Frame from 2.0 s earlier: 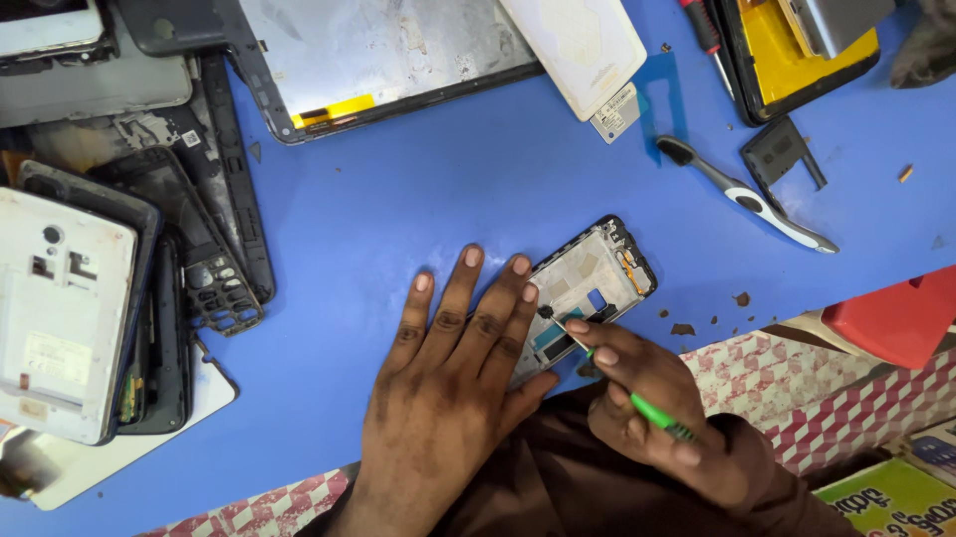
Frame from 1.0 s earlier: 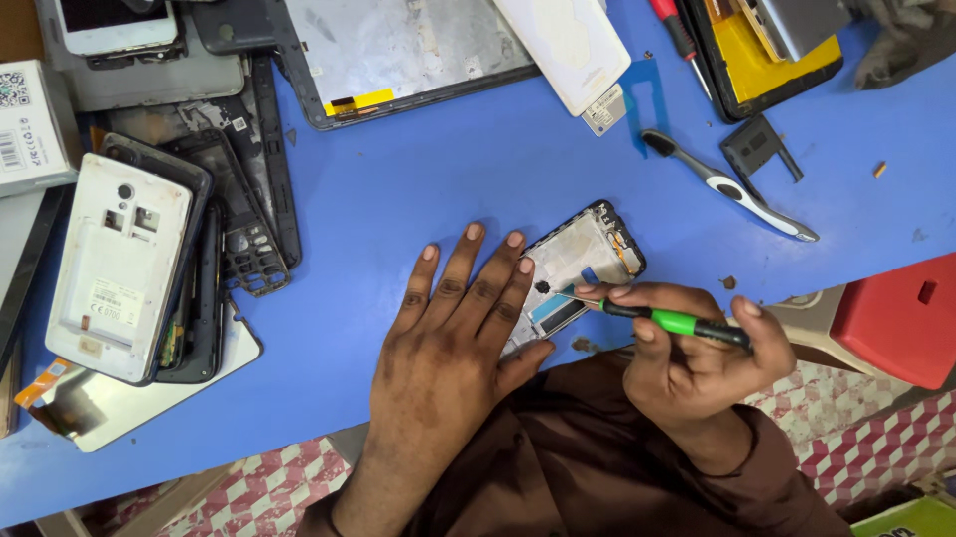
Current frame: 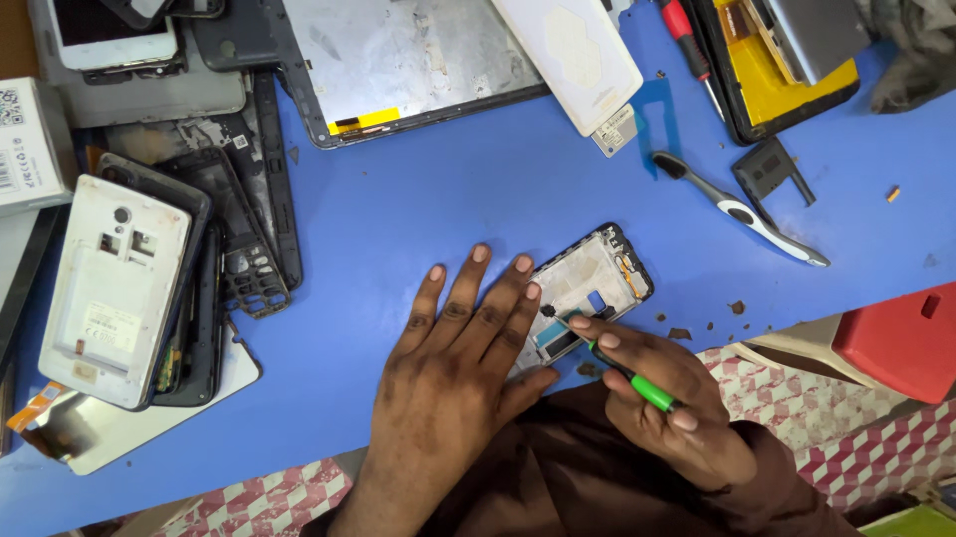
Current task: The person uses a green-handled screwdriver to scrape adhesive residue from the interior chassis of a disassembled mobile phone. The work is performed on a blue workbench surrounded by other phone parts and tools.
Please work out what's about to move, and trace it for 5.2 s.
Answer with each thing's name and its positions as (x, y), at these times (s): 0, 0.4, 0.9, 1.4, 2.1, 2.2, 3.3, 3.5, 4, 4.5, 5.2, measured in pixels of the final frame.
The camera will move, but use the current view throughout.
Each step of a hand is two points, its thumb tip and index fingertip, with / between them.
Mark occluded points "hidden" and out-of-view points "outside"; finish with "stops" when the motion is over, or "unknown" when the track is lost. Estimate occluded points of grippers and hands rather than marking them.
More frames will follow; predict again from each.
green and black screwdriver: (627, 374) (623, 371) (654, 316) (673, 303) (637, 345) (632, 349) (629, 250) (640, 264) (666, 313) (647, 323) (649, 310)
right hand: (662, 394)/(607, 346) (655, 395)/(603, 340) (646, 305)/(709, 286) (664, 297)/(729, 262) (632, 346)/(688, 333) (631, 358)/(683, 351) (621, 245)/(662, 183) (634, 261)/(685, 200) (661, 314)/(733, 280) (632, 315)/(702, 295) (637, 305)/(697, 289)

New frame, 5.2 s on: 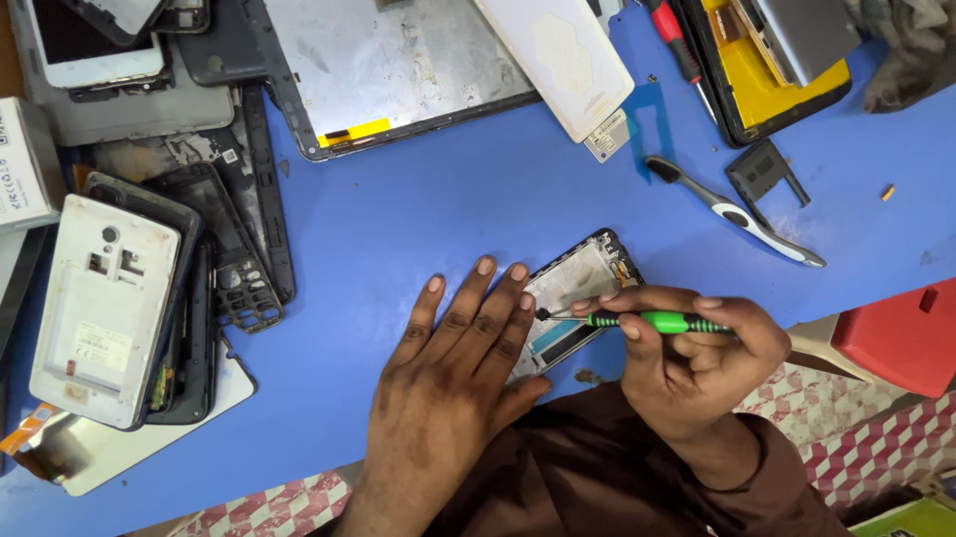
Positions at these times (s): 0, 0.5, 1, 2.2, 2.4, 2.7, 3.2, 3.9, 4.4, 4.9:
green and black screwdriver: (645, 321) (663, 274) (648, 294) (631, 274) (631, 275) (633, 275) (656, 276) (632, 289) (630, 282) (625, 273)
disassembled phone chassis with blue strip: (560, 306) (563, 316) (565, 324) (558, 314) (559, 316) (560, 320) (560, 327) (558, 319) stops
right hand: (634, 315)/(693, 298) (661, 263)/(717, 217) (640, 291)/(695, 246) (627, 265)/(677, 237) (625, 267)/(676, 235) (628, 264)/(676, 230) (651, 267)/(707, 229) (625, 283)/(679, 247) (620, 275)/(680, 253) (622, 266)/(667, 235)

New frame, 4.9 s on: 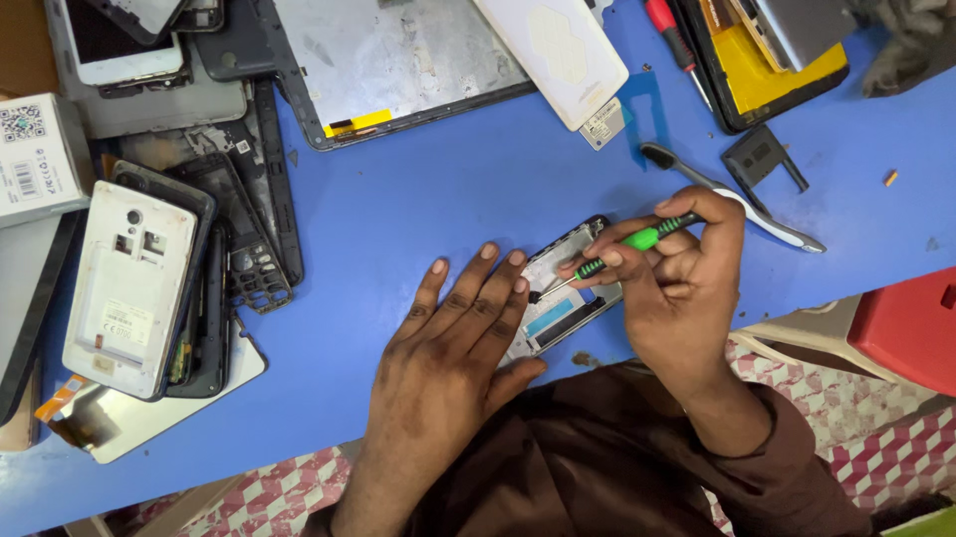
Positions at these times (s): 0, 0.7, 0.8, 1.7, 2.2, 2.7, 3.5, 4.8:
green and black screwdriver: (621, 248) (664, 247) (688, 243) (632, 299) (635, 298) (608, 360) (650, 329) (653, 335)
disassembled phone chassis with blue strip: (551, 291) (559, 304) (560, 307) (550, 306) (550, 309) (555, 307) (559, 330) (560, 320)
left hand: (542, 372)/(523, 285) (541, 377)/(524, 293) (542, 378)/(524, 294) (543, 381)/(515, 296) (544, 377)/(516, 298) (541, 375)/(516, 295) (535, 384)/(528, 309) (528, 371)/(526, 309)
right hand: (618, 241)/(662, 209) (660, 228)/(714, 194) (686, 225)/(744, 193) (623, 299)/(689, 260) (626, 296)/(683, 264) (625, 406)/(621, 378) (644, 335)/(704, 306) (644, 336)/(689, 305)

